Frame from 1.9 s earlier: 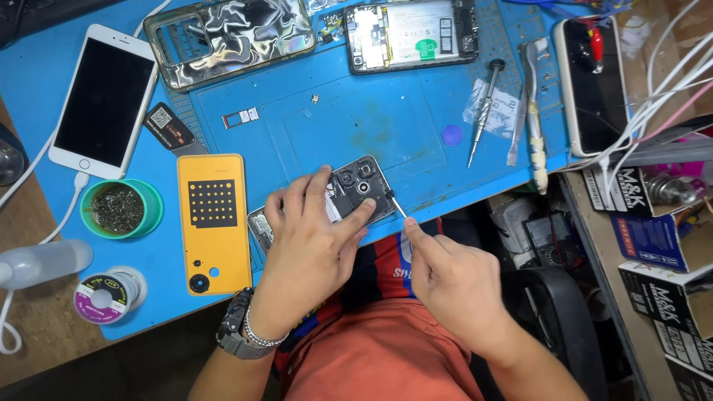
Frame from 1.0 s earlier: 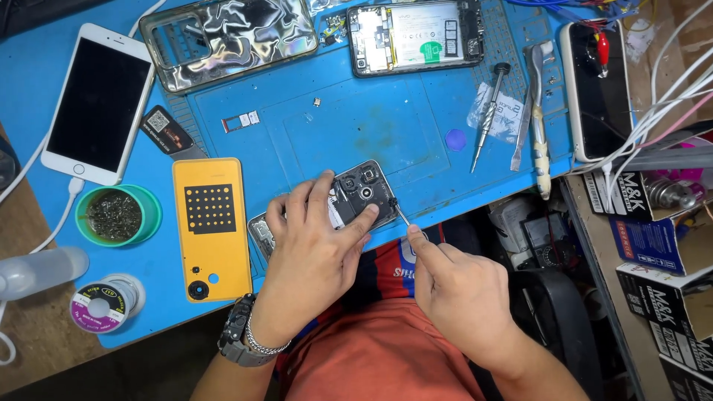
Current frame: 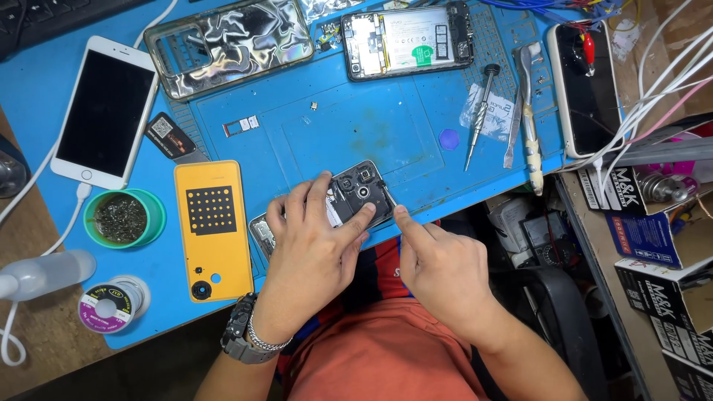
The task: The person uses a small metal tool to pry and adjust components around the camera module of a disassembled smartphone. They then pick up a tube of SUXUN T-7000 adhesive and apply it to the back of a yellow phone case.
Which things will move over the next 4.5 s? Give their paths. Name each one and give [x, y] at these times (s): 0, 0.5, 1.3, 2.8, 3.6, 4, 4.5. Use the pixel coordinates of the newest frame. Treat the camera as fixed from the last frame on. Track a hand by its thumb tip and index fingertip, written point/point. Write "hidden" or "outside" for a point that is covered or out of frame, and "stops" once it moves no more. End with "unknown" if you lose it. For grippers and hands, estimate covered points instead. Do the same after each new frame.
small thin metal brush with black tip: [390, 197] [399, 211] [399, 213] [401, 208] [401, 212] [392, 195] [392, 198]
right hand: [417, 236]/[397, 208] [421, 248]/[405, 223] [423, 252]/[405, 225] [429, 237]/[411, 221] [430, 242]/[409, 223] [417, 229]/[399, 205] [416, 233]/[398, 207]

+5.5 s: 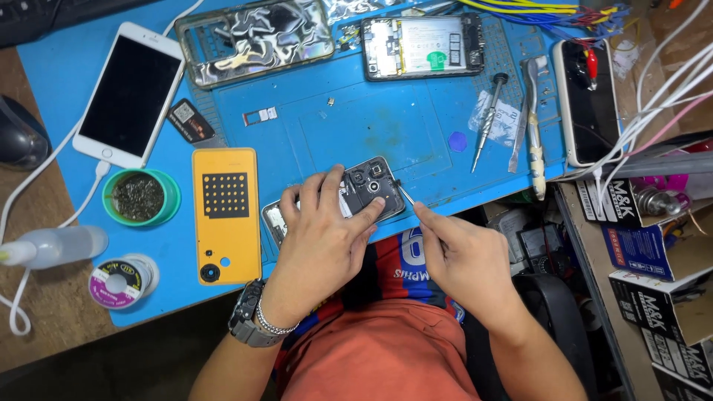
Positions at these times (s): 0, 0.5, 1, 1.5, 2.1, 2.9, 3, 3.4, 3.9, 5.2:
small thin metal brush with black tip: [408, 196] [405, 196] [402, 189] [404, 196] [399, 184] stops
right hand: [430, 226]/[415, 207] [434, 227]/[413, 207] [424, 221]/[408, 201] [426, 230]/[406, 206] [425, 211]/[404, 197] [421, 216]/[403, 195] [419, 220]/[402, 198] [414, 215]/[400, 193] [414, 212]/[403, 199] [418, 219]/[405, 196]

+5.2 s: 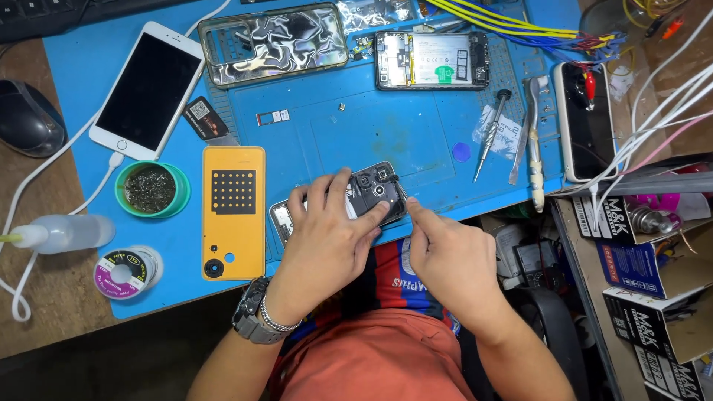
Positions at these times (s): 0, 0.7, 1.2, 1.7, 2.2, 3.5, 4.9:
small thin metal brush with black tip: [403, 192] [401, 187] [403, 183] [432, 187] [410, 193] [415, 207] [390, 193]
left hand: [375, 229]/[386, 203] [374, 221]/[385, 198] [373, 222]/[386, 199] [373, 231]/[393, 213] [396, 224]/[403, 183] [392, 245]/[358, 195] [391, 246]/[378, 188]
right hand: [421, 224]/[409, 202] [417, 224]/[407, 198] [420, 212]/[409, 198] [443, 221]/[440, 198] [425, 230]/[416, 201] [449, 222]/[427, 208] [430, 204]/[403, 199]

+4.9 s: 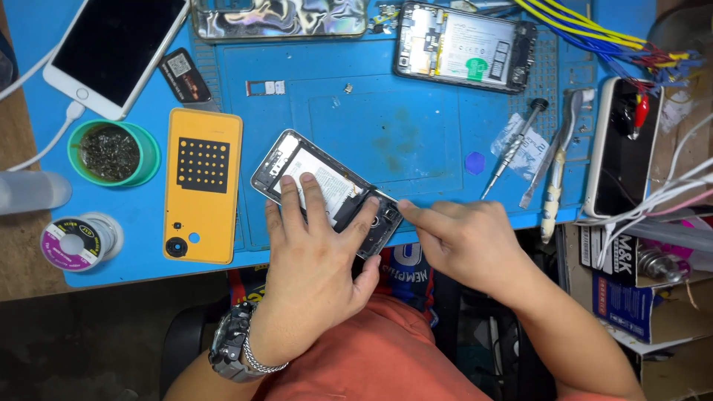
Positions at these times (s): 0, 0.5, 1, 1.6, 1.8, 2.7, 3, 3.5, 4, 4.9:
small thin metal brush with black tip: [389, 198] [412, 210] [401, 208] [402, 210] [391, 199] [401, 206] [398, 203] [398, 202] [385, 194] [393, 199]
right hand: [430, 218]/[401, 208] [446, 233]/[422, 218] [436, 236]/[412, 215] [439, 239]/[414, 220] [424, 226]/[403, 209] [438, 235]/[411, 214] [434, 229]/[410, 215] [436, 229]/[411, 214] [420, 214]/[399, 204] [422, 221]/[404, 210]

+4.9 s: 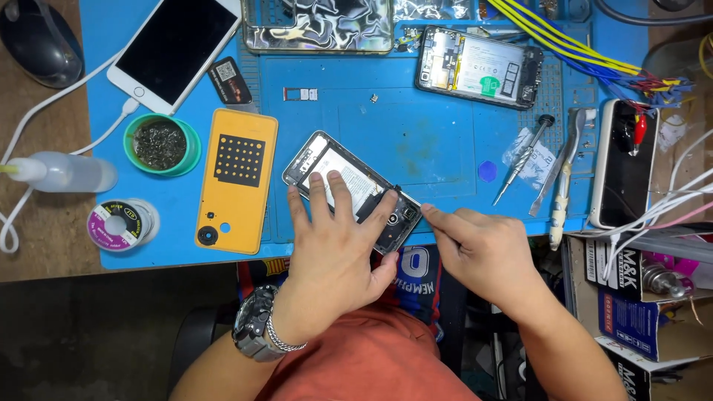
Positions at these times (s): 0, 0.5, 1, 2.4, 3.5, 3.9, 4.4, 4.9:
small thin metal brush with black tip: [412, 199] [403, 193] [408, 197] [410, 200] [395, 185] [393, 180] [412, 201] [412, 199]
right hand: [439, 221]/[422, 210] [433, 213]/[415, 201] [438, 216]/[420, 205] [437, 226]/[420, 212] [428, 206]/[406, 196] [425, 197]/[406, 190] [434, 225]/[423, 214] [440, 217]/[424, 208]

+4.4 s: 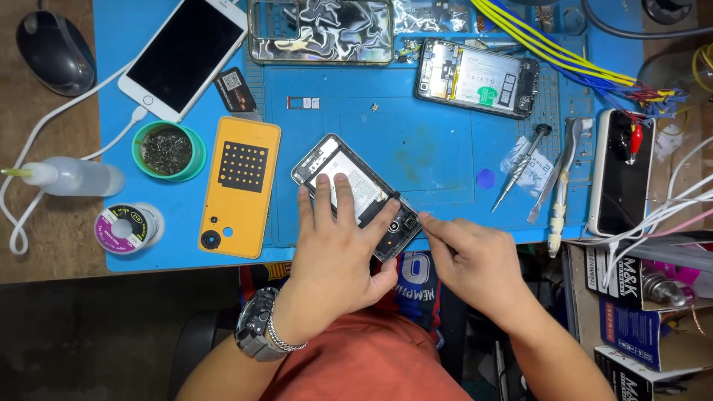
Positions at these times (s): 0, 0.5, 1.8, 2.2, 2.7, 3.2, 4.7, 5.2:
small thin metal brush with black tip: [410, 207] [410, 205] [412, 208] [413, 204] [413, 205] [410, 198] [403, 196] [404, 178]
left hand: [397, 260]/[398, 197] [395, 261]/[396, 196] [395, 260]/[396, 195] [395, 259]/[399, 196] [394, 259]/[397, 195] [397, 260]/[399, 196] [392, 259]/[386, 186] [394, 261]/[389, 190]
right hand: [432, 231]/[421, 220] [438, 223]/[422, 214] [435, 232]/[424, 218] [435, 225]/[427, 213] [438, 223]/[427, 215] [429, 220]/[418, 202] [433, 216]/[413, 205] [426, 202]/[413, 193]

